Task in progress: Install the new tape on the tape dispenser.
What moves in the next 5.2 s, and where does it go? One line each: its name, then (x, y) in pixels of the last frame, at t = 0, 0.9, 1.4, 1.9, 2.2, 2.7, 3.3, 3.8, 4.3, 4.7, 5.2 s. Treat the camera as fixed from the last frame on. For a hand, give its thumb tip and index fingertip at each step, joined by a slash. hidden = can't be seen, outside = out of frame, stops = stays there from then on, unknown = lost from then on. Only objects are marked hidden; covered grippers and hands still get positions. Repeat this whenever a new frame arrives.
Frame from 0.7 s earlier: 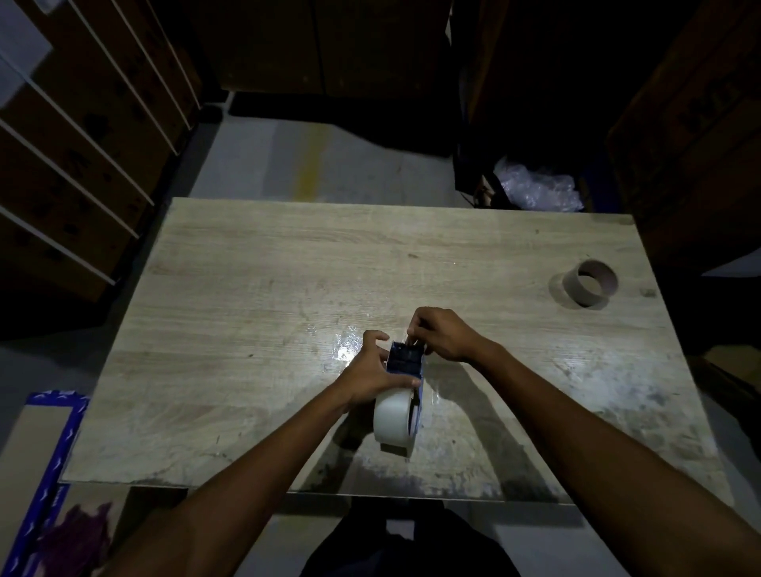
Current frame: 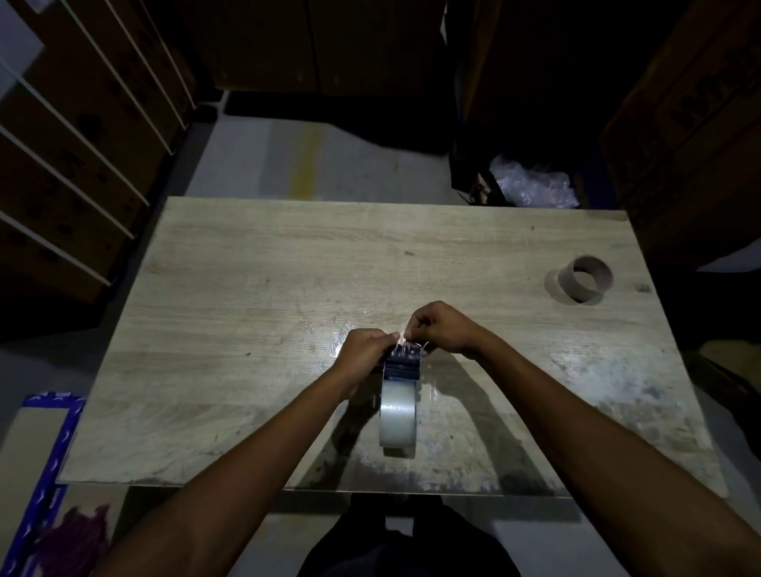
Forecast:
blue tape dispenser with clear tape roll: (401, 395) (400, 400) (401, 404) (401, 407) (403, 404) (393, 409) (392, 380) (398, 374) (408, 375) (411, 362) (398, 367)
left hand: (399, 334)/(392, 356) (399, 349)/(404, 341) (409, 352)/(412, 350) (405, 352)/(406, 355) (405, 343)/(404, 363) (388, 357)/(387, 368) (377, 315)/(373, 338) (382, 338)/(371, 341) (376, 334)/(374, 337) (377, 323)/(373, 327) (366, 328)/(355, 335)
right hand: (410, 335)/(412, 341) (407, 355)/(403, 357) (407, 357)/(402, 358) (416, 340)/(404, 354) (423, 374)/(405, 370) (406, 380)/(396, 369) (398, 347)/(383, 336) (401, 345)/(405, 326) (421, 341)/(415, 342) (413, 337)/(413, 328) (399, 348)/(397, 336)

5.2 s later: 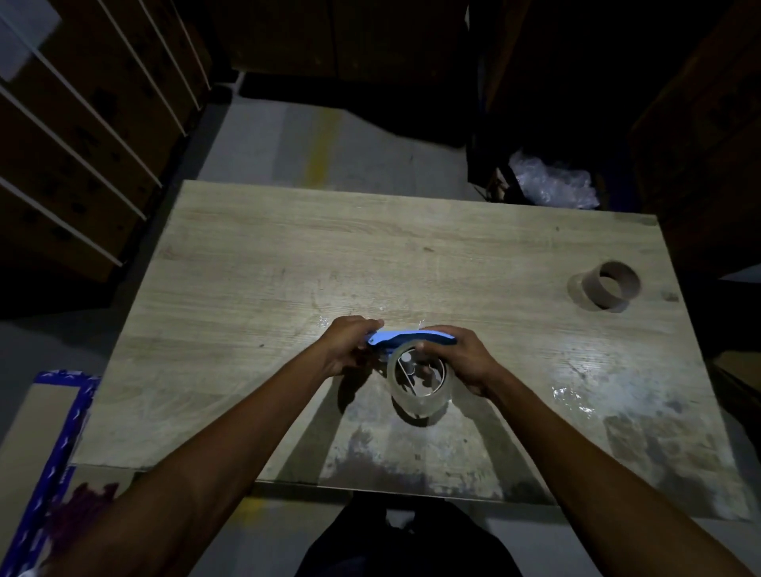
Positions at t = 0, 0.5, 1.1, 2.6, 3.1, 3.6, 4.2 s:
blue tape dispenser with clear tape roll: (416, 368) (420, 355) (406, 359) (383, 340) (404, 348) (425, 356) (450, 349)
left hand: (383, 326)/(373, 332) (367, 343)/(369, 336) (371, 367)/(373, 364) (378, 377)/(377, 352) unknown
right hand: (418, 349)/(416, 336) (409, 343)/(403, 330) (383, 344)/(380, 334) (339, 341)/(346, 337) unknown

